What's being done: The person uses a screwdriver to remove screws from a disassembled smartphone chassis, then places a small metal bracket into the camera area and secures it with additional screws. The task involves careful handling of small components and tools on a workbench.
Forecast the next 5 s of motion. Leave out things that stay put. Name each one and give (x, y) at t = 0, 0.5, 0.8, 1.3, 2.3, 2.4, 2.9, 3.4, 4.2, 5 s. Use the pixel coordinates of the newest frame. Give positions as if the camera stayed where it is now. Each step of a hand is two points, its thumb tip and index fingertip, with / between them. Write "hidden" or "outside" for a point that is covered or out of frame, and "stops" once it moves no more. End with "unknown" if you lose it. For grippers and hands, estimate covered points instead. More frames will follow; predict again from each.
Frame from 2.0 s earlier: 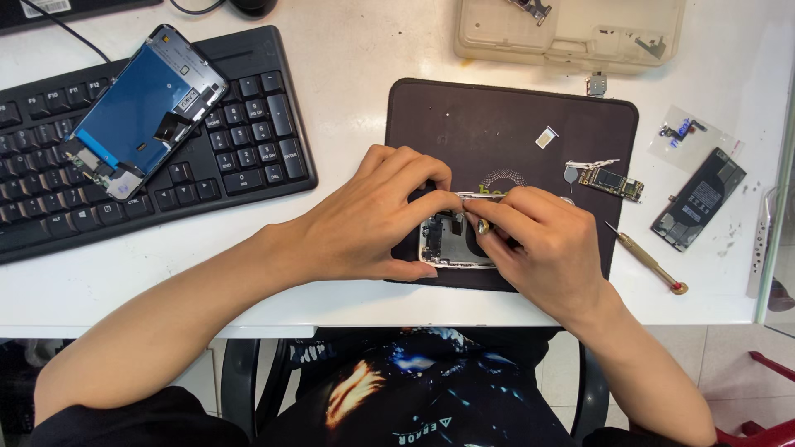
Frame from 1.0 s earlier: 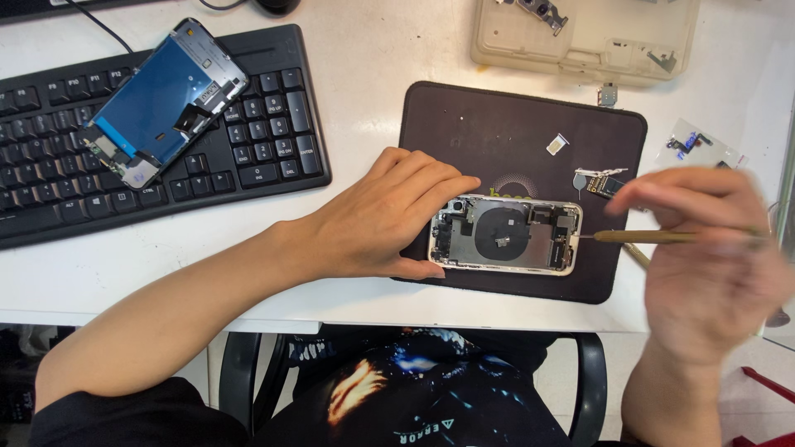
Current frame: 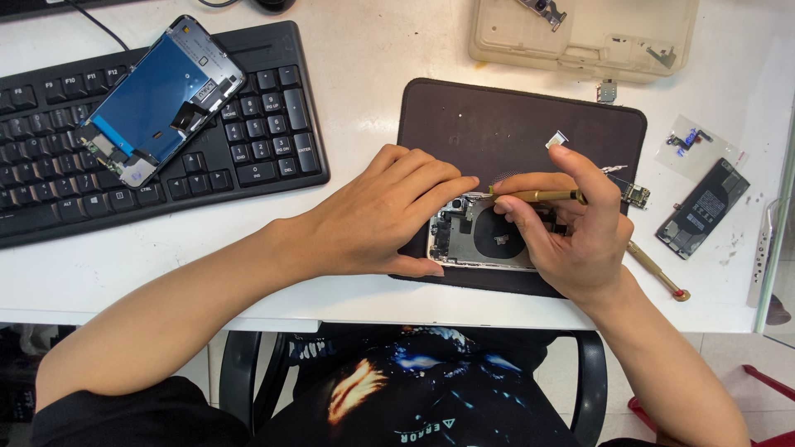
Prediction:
brass screwdriver with dark cap: (532, 195) (540, 186) (582, 187) (573, 188) (549, 202) (556, 201) (508, 211) (499, 227) (504, 232) (501, 211)
left hand: (436, 280)/(471, 184) (439, 277)/(478, 198) (440, 277)/(474, 206) (441, 278)/(477, 207) (443, 278)/(480, 198) (442, 279)/(480, 194) (441, 282)/(481, 171) (440, 283)/(479, 170) (437, 275)/(449, 219) (439, 274)/(445, 217)
right hand: (507, 197)/(554, 151) (517, 192)/(563, 128) (565, 178)/(607, 124) (580, 171)/(596, 165) (545, 188)/(570, 176) (552, 188)/(575, 176) (505, 213)/(492, 190) (493, 217)/(491, 205) (491, 217)/(491, 209) (471, 216)/(468, 197)

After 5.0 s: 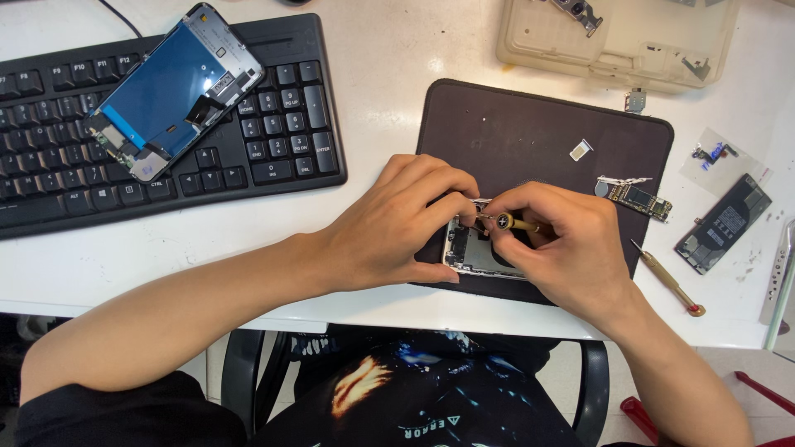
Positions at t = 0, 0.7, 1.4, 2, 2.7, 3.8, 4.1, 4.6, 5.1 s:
brass screwdriver with dark cap: (524, 226) (530, 219) (530, 220) (527, 219) (528, 219) (530, 227) (537, 230) (566, 239) (713, 226)
black flex cable: (484, 220) (486, 220) (486, 219) (485, 219) (485, 220) (488, 220) (490, 221) (511, 225) (657, 210)
left hand: (455, 286)/(468, 230) (452, 293)/(473, 210) (450, 294)/(473, 211) (448, 295)/(471, 209) (448, 294)/(471, 209) (447, 294)/(476, 228) (448, 292)/(469, 232) (448, 292)/(483, 228) (451, 291)/(477, 232)
right hand: (492, 229)/(491, 209) (497, 229)/(494, 217) (497, 228)/(498, 217) (496, 227)/(497, 218) (497, 230)/(497, 219) (501, 227)/(493, 214) (508, 227)/(502, 211) (532, 232)/(530, 216) (673, 205)/(679, 198)

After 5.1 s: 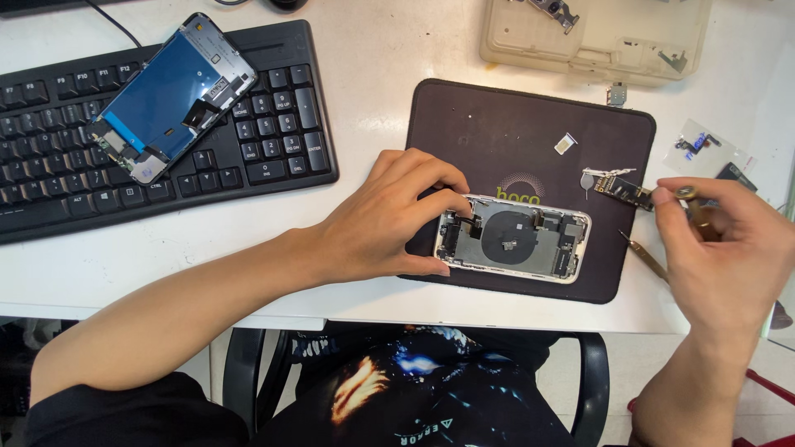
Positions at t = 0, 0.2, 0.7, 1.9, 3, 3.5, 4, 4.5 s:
white phone chassis: (512, 238) (513, 238) (542, 259) (550, 264) (541, 260) (542, 264) (534, 259) (540, 286)
brass screwdriver with dark cap: (698, 211) (721, 218) (545, 160) (523, 162) (530, 318) (655, 194) (652, 249) (570, 187)
black flex cable: (645, 197) (661, 202) stops
left hand: (444, 282)/(467, 223) (442, 280)/(466, 226) (457, 263)/(477, 252) (467, 264)/(490, 265) (463, 266)/(488, 264) (466, 269)/(489, 266) (466, 269)/(490, 265) (447, 250)/(474, 289)
right hand: (659, 191)/(664, 185) (691, 201)/(683, 201) (570, 120)/(537, 152) (519, 162)/(517, 103) (548, 303)/(534, 282) (611, 194)/(611, 185) (653, 238)/(636, 222) (545, 206)/(566, 121)

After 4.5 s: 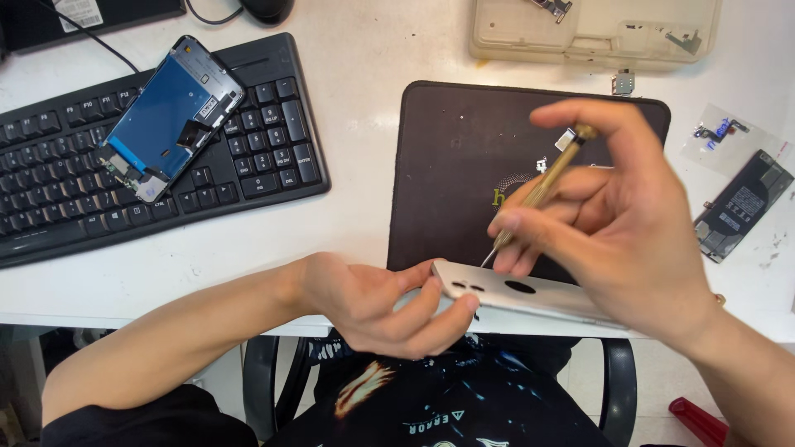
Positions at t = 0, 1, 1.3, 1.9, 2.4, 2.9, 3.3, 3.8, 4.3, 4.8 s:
white phone chassis: (528, 294) (530, 300) (540, 230) (507, 219) (499, 231) (505, 228) (513, 236) (511, 236) (515, 237) (510, 241)
brass screwdriver with dark cap: (540, 192) (532, 199) (718, 117) (500, 319) (596, 321) (775, 109) (781, 96) outside outside outside
small clear zip bag: (730, 139) (730, 139) (730, 139) (730, 139) (730, 139) (730, 139) (730, 139) (730, 139) (730, 139) (707, 118)
black flex cable: (719, 132) (719, 132) (719, 132) (719, 132) (719, 132) (719, 132) (719, 132) (719, 132) (719, 132) (706, 118)
tiny pale square part: hidden hidden (503, 303) (489, 287) (560, 288) (696, 108) (715, 86) stops
left hand: (433, 258)/(458, 299) (438, 257)/(458, 285) (455, 257)/(484, 224) (439, 266)/(463, 176) (434, 276)/(461, 184) (439, 279)/(469, 185) (447, 273)/(469, 194) (450, 265)/(464, 227) (453, 249)/(468, 213) (495, 222)/(507, 176)
right hand: (515, 213)/(533, 122) (499, 230)/(506, 148) (651, 126)/(715, 39) (500, 311)/(494, 281) (568, 289)/(564, 271) (697, 111)/(710, 117) (723, 80)/(733, 104) (768, 77)/(778, 63) (703, 160)/(745, 106) (685, 138)/(701, 105)

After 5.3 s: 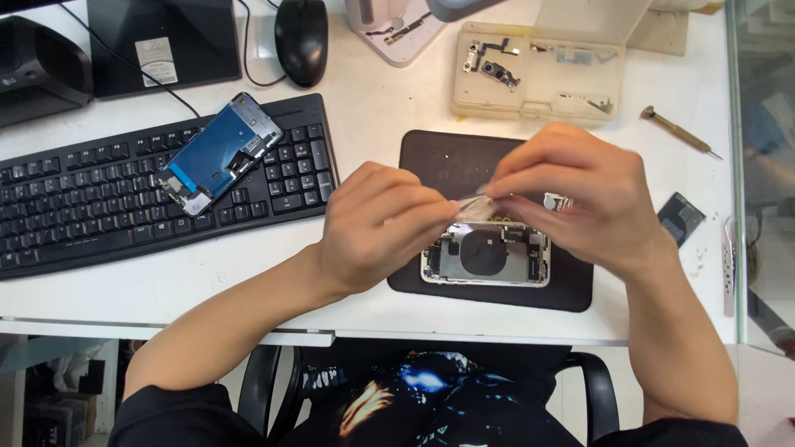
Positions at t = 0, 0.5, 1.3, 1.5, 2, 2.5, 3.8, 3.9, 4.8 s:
small clear zip bag: (478, 209) (481, 212) (485, 219) (472, 219) (470, 231) (461, 196) (466, 197) (466, 197) (470, 204)
black flex cable: (549, 178) (478, 210) (478, 215) (471, 218) (463, 210) (444, 181) (444, 190) (444, 192) (457, 200)
left hand: (452, 223)/(451, 206) (428, 236)/(438, 233) (424, 242)/(436, 237) (455, 234)/(449, 203) (448, 219)/(459, 218) (430, 194)/(427, 194) (431, 203)/(429, 196) (430, 201)/(430, 195) (445, 223)/(442, 208)
right hand: (496, 207)/(493, 186) (497, 217)/(495, 209) (499, 224)/(499, 221) (492, 203)/(490, 189) (470, 231)/(465, 196) (501, 195)/(511, 165) (509, 195)/(516, 175) (493, 201)/(505, 182) (477, 207)/(475, 192)

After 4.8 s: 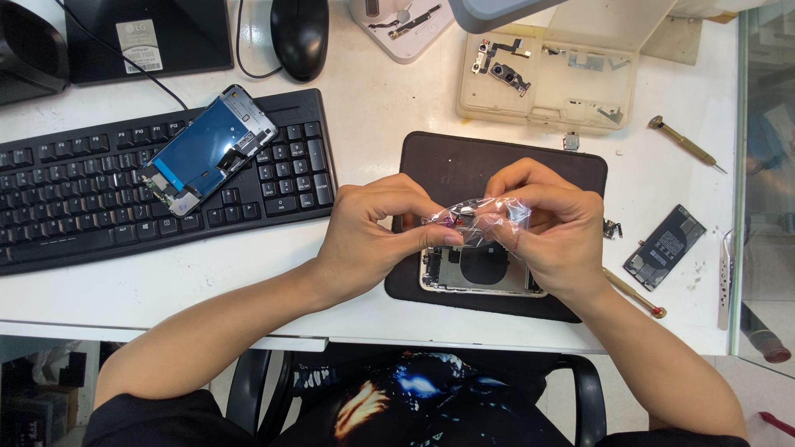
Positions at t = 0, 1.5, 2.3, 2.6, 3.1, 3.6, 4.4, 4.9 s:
white phone chassis: (484, 263) (484, 263) (471, 257) stops
small clear zip bag: (478, 220) (413, 201) stops
black flex cable: (467, 217) (495, 219) (452, 239) (450, 244) (446, 242) stops
left hand: (455, 241)/(451, 226) (433, 311)/(454, 233) (430, 313)/(449, 249) (417, 319)/(428, 230) (424, 313)/(434, 250) stops
right hand: (487, 225)/(485, 210) (521, 210)/(520, 208) (466, 237)/(467, 235) (466, 239)/(467, 235) (464, 238)/(465, 237) (459, 246)/(463, 239) (458, 247)/(451, 240) (456, 248)/(450, 235)

